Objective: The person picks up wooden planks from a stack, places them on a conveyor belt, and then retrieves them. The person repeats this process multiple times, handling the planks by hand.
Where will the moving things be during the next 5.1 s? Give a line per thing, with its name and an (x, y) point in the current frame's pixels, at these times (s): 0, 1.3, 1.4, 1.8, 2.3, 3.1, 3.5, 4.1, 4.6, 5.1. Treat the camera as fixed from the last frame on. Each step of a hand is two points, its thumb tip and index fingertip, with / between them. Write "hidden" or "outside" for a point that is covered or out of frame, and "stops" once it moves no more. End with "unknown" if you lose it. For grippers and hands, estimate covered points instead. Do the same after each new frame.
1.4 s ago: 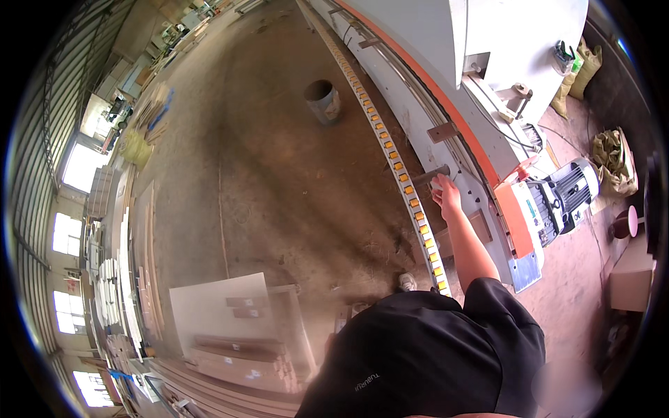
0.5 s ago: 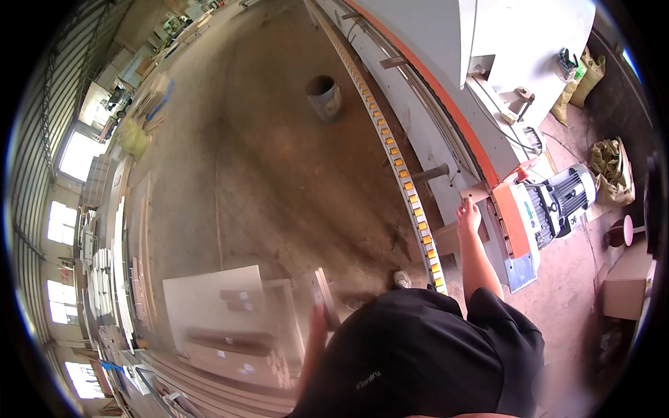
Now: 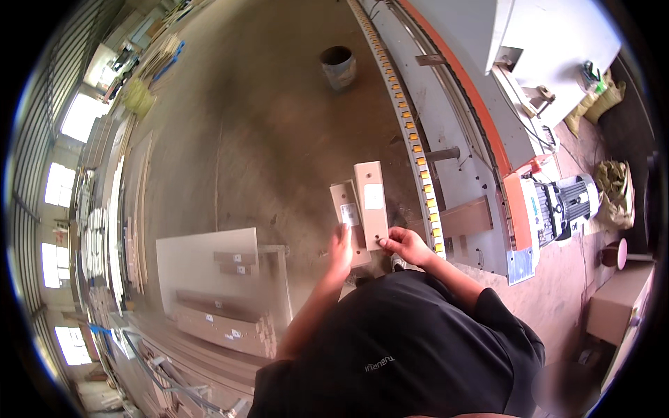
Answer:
short brown plank: (371, 205) (349, 233) (349, 235) (350, 234) (354, 229) hidden hidden hidden hidden hidden
short brown plank: (430, 60) (430, 60) (430, 60) (478, 161) (452, 187) (347, 232) (354, 236) (345, 238) (342, 239) (347, 231)
short brown plank: outside outside outside outside outside outside outside outside (486, 177) (368, 208)
left hand: (345, 225)/(349, 225) (333, 239)/(351, 237) (331, 240)/(349, 238) (331, 241)/(346, 239) (339, 235)/(350, 232) (337, 233)/(353, 230) (350, 242)/(362, 243) (337, 242)/(353, 240) (337, 243)/(349, 240) (344, 231)/(355, 229)
right hand: (383, 241)/(382, 242) (407, 200)/(408, 204) (435, 177)/(432, 182) (474, 166)/(470, 172) (437, 207)/(435, 213) (367, 265)/(382, 257) (385, 227)/(395, 226) (463, 155)/(460, 158) (479, 183)/(475, 190) (387, 241)/(384, 232)

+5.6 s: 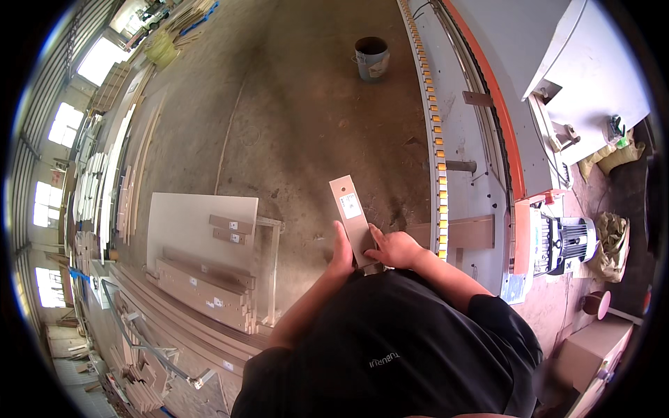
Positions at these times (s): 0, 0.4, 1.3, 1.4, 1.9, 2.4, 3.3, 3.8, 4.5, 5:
short brown plank: (353, 219) (369, 217) (353, 231) (351, 232) (345, 216) hidden hidden hidden hidden hidden
short brown plank: (478, 99) (478, 99) (501, 188) (500, 194) (397, 185) (243, 244) (196, 237) (203, 231) (215, 234) (223, 237)
left hand: (335, 223)/(364, 219) (350, 224)/(366, 222) (335, 235)/(353, 234) (336, 235)/(351, 235) (345, 223)/(359, 220) (302, 240)/(324, 230) (222, 245)/(229, 240) (227, 238)/(228, 240) (232, 242)/(232, 241) (333, 273)/(333, 271)
right hand: (369, 254)/(375, 225) (376, 245)/(383, 218) (494, 189)/(487, 193) (493, 196)/(487, 200) (399, 227)/(396, 225) (330, 253)/(330, 227) (393, 270)/(401, 258) (376, 267)/(384, 256) (385, 267)/(393, 257) (445, 194)/(439, 196)

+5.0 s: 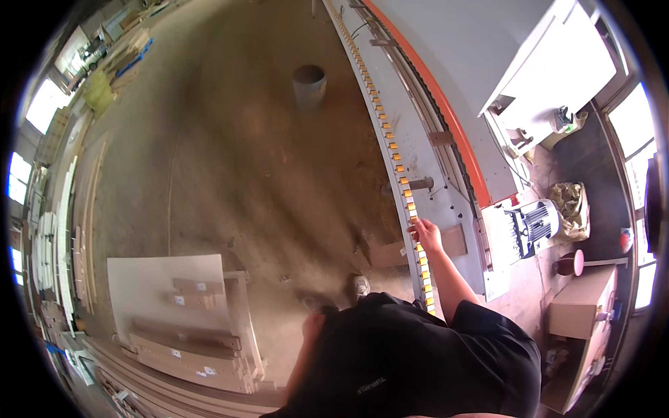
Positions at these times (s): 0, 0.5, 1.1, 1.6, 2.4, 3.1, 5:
short brown plank: (441, 138) (441, 138) (486, 218) (413, 239) (369, 274) (376, 273) hidden
short brown plank: (380, 43) (380, 43) (380, 43) (380, 43) (380, 43) (442, 180) (321, 270)
left hand: (318, 315)/(317, 313) (317, 325)/(314, 323) (321, 315)/(319, 312) (356, 262)/(357, 258) (347, 279)/(348, 273) (352, 282)/(352, 274) (337, 280)/(339, 276)
right hand: (416, 220)/(410, 222) (445, 185)/(439, 186) (455, 212)/(450, 213) (383, 264)/(376, 267) (420, 215)/(417, 219) (447, 186)/(441, 189) (429, 195)/(422, 200)

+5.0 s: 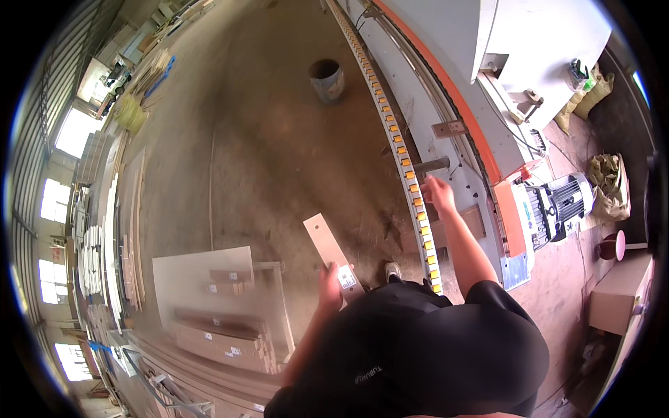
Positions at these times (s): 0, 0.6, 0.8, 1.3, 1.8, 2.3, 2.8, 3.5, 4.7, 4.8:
short brown plank: (332, 256) (336, 257) (332, 264) (317, 257) hidden hidden hidden hidden hidden hidden
short brown plank: (450, 129) (470, 177) (474, 192) (349, 224) (332, 245) (335, 254) (325, 271) (321, 283) (300, 258) hidden
short brown plank: (372, 13) (372, 13) (372, 13) (372, 13) (372, 13) (372, 13) (372, 13) (372, 13) (288, 263) (277, 269)
left hand: (335, 264)/(338, 261) (338, 263)/(340, 264) (341, 262)/(343, 263) (335, 244)/(340, 241) (332, 251)/(336, 246) (335, 259)/(343, 255) (322, 275)/(335, 271) (323, 290)/(328, 288) (310, 266)/(316, 258) (304, 269)/(312, 260)
right hand: (433, 175)/(428, 180) (464, 179)/(460, 184) (469, 194)/(465, 200) (367, 252)/(367, 251) (353, 275)/(364, 260) (362, 259)/(365, 242) (424, 181)/(421, 183) (451, 154)/(445, 157) (340, 271)/(345, 273) (327, 278)/(336, 278)

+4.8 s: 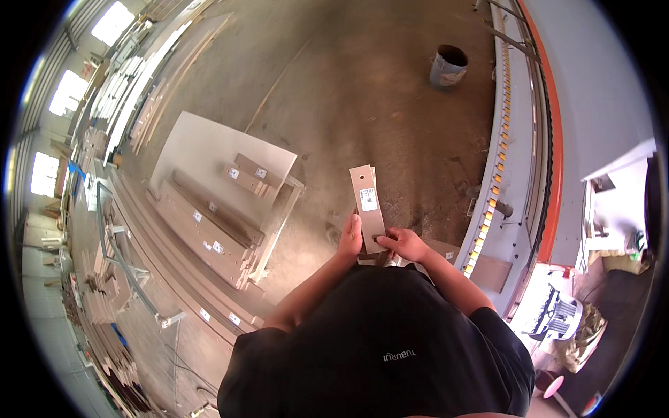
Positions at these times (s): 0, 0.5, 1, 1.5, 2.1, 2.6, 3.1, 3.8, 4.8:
short brown plank: (369, 209) (289, 185) (254, 162) (254, 170) (250, 165) (256, 169) (251, 162) stops
long brown plank: (512, 43) (512, 43) (512, 43) (512, 43) (512, 43) (512, 43) (512, 43) (481, 201) (331, 240)
left hand: (358, 217)/(367, 213) (315, 207)/(310, 199) (247, 201)/(249, 202) (247, 180)/(249, 182) (240, 185)/(250, 184) (253, 184)/(255, 185) (254, 191)/(258, 193) (326, 274)/(327, 273) (349, 242)/(356, 239)
right hand: (379, 240)/(383, 244) (315, 193)/(323, 193) (265, 165)/(274, 162) (259, 171)/(267, 168) (250, 185)/(251, 169) (261, 170)/(272, 171) (276, 169)/(286, 163) (503, 231)/(512, 212) (399, 290)/(400, 260)

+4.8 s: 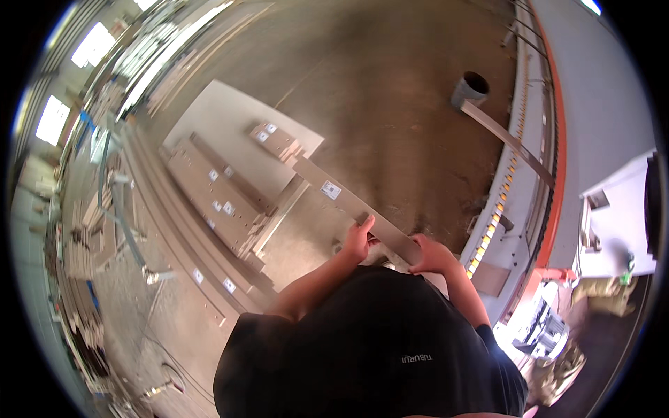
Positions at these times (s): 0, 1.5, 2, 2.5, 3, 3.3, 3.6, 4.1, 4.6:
long brown plank: (355, 209) (224, 168) (224, 168) (224, 168) hidden hidden hidden hidden hidden
long brown plank: (509, 141) (465, 215) (376, 222) (305, 206) (252, 190) (231, 175) stops
left hand: (370, 216)/(375, 217) (318, 221)/(321, 223) (373, 223)/(384, 229) (311, 216)/(318, 215) (300, 230)/(304, 229) (279, 222)/(281, 220) (285, 212)/(287, 212) (278, 211)/(281, 208) (340, 265)/(342, 263)
right hand: (413, 268)/(415, 240) (482, 244)/(495, 220) (397, 249)/(401, 227) (392, 246)/(390, 222) (366, 241)/(361, 220) (396, 257)/(398, 239) (403, 265)/(407, 249) (410, 274)/(416, 260) (414, 266)/(415, 264)

